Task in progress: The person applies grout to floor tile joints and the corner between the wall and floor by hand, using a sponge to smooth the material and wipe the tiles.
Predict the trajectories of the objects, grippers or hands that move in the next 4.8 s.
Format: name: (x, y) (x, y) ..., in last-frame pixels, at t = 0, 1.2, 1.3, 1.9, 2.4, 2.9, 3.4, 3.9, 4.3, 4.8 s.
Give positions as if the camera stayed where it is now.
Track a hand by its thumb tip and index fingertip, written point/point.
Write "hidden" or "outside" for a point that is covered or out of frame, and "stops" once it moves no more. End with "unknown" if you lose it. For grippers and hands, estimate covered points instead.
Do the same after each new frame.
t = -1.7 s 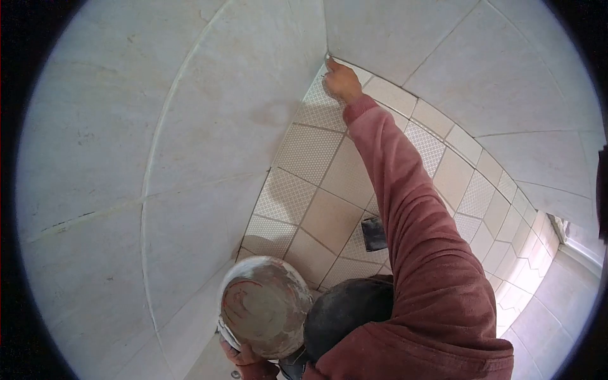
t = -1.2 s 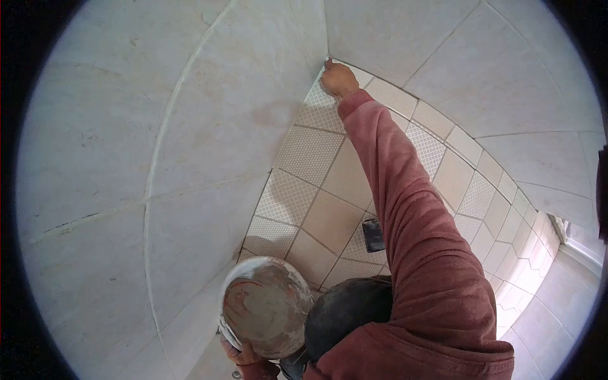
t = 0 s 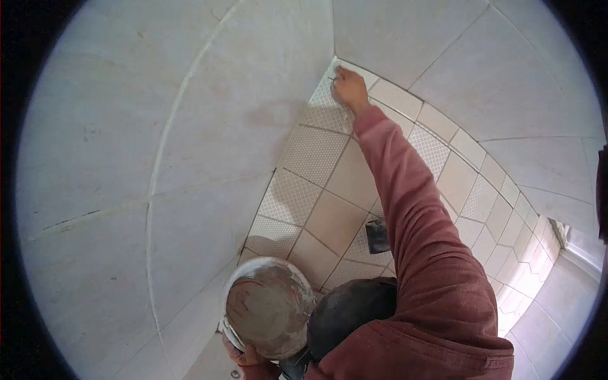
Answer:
white plastic grout bucket: (269, 308) (268, 309) (269, 309) (266, 315) (263, 321) (265, 323) (265, 326) (261, 333) (264, 336) (258, 368)
left hand: (246, 340)/(230, 325) (247, 342)/(229, 326) (246, 341)/(229, 327) (248, 349)/(231, 335) (249, 352)/(234, 340) (252, 351)/(234, 339) (252, 353)/(233, 341) (249, 351)/(233, 339) (255, 349)/(238, 339) outside/(243, 379)
right hand: (335, 81)/(334, 67) (304, 130)/(309, 109) (294, 153)/(298, 129) (270, 207)/(271, 176) (274, 198)/(279, 170) (274, 194)/(270, 176) (279, 173)/(286, 156) (264, 294)/(249, 278) (287, 306)/(276, 300) (296, 280)/(304, 279)

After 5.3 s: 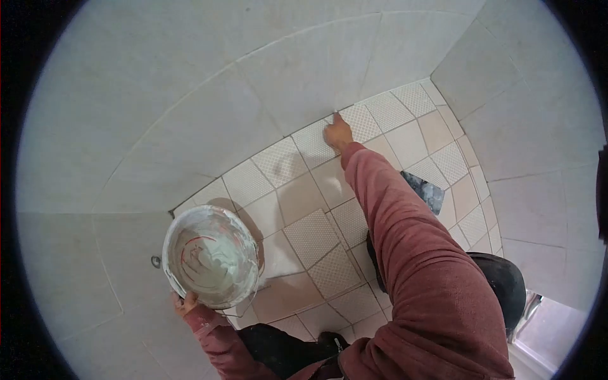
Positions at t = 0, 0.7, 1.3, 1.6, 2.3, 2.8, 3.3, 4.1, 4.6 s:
right hand: (330, 129)/(337, 115) (329, 125)/(338, 112) (327, 127)/(336, 114) (340, 117)/(355, 105) (343, 115)/(348, 111) (348, 112)/(357, 102) (317, 126)/(331, 116) (317, 127)/(332, 114) (321, 131)/(329, 117)

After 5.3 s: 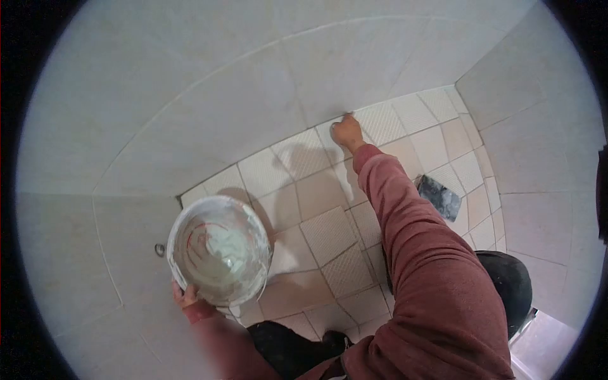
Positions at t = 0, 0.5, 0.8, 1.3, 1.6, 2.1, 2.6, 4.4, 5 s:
left hand: (194, 285)/(181, 270) (203, 286)/(192, 269) stops
right hand: (342, 123)/(359, 109) (236, 260)/(234, 251) (244, 264)/(240, 260) (318, 133)/(327, 122) (301, 143)/(312, 129) (311, 139)/(323, 126) (328, 130)/(342, 119) (335, 129)/(350, 121) (296, 146)/(312, 128)

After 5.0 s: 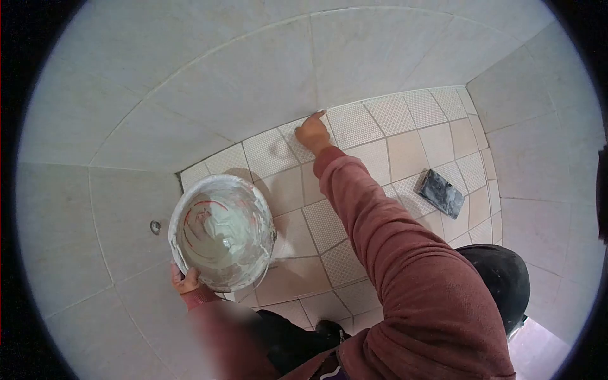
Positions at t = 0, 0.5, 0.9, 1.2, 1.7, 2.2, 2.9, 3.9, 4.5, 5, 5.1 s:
right hand: (303, 127)/(320, 110) (300, 127)/(323, 113) (292, 130)/(306, 116) (300, 126)/(302, 115) (293, 129)/(315, 116) (294, 136)/(313, 118) (321, 123)/(343, 108) (238, 226)/(234, 226) (283, 136)/(300, 121) (297, 127)/(318, 116) (290, 132)/(312, 117)

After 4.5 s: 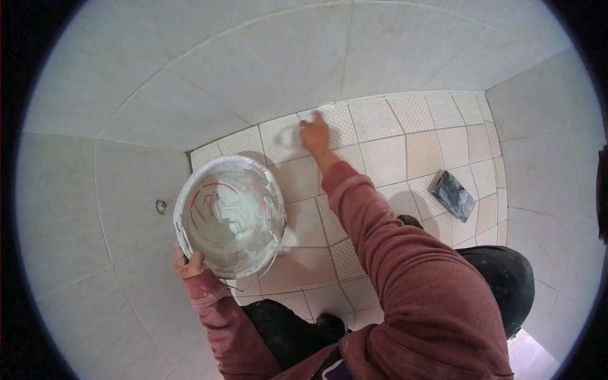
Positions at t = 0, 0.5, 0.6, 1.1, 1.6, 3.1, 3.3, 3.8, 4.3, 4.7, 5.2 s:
right hand: (303, 123)/(321, 110) (318, 115)/(340, 106) (311, 119)/(334, 107) (294, 121)/(321, 107) (289, 123)/(316, 110) (286, 122)/(309, 116) (273, 128)/(290, 115) (274, 126)/(306, 114) (276, 135)/(287, 110) (260, 133)/(288, 116) (245, 204)/(239, 193)

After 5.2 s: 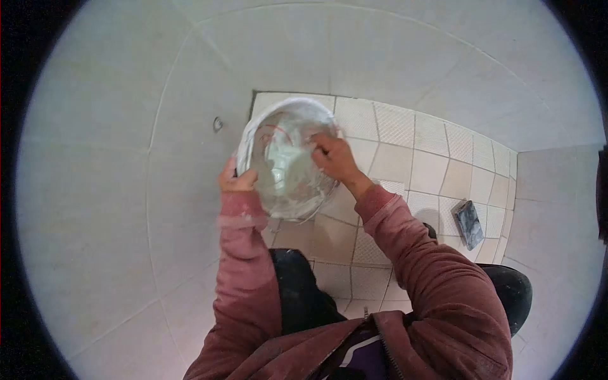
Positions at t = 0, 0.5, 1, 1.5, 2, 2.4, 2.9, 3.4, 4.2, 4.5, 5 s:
white plastic grout bucket: (289, 159) (284, 160) (278, 169) stops
left hand: (251, 171)/(250, 152) (255, 167)/(251, 141) (235, 182)/(235, 161) (229, 190)/(226, 169) (228, 190)/(228, 167) (228, 188)/(228, 166) (231, 186)/(231, 164) (226, 189)/(226, 167) (233, 184)/(229, 167) (233, 185)/(227, 164) (230, 188)/(226, 168)
right hand: (317, 151)/(313, 140) (294, 179)/(292, 176) (340, 113)/(343, 104) (323, 103)/(339, 100) (332, 101)/(342, 101) (343, 105)/(362, 103) (339, 107)/(363, 98) (316, 103)/(341, 95) (284, 190)/(284, 191) (317, 122)/(313, 124) (323, 107)/(334, 98)

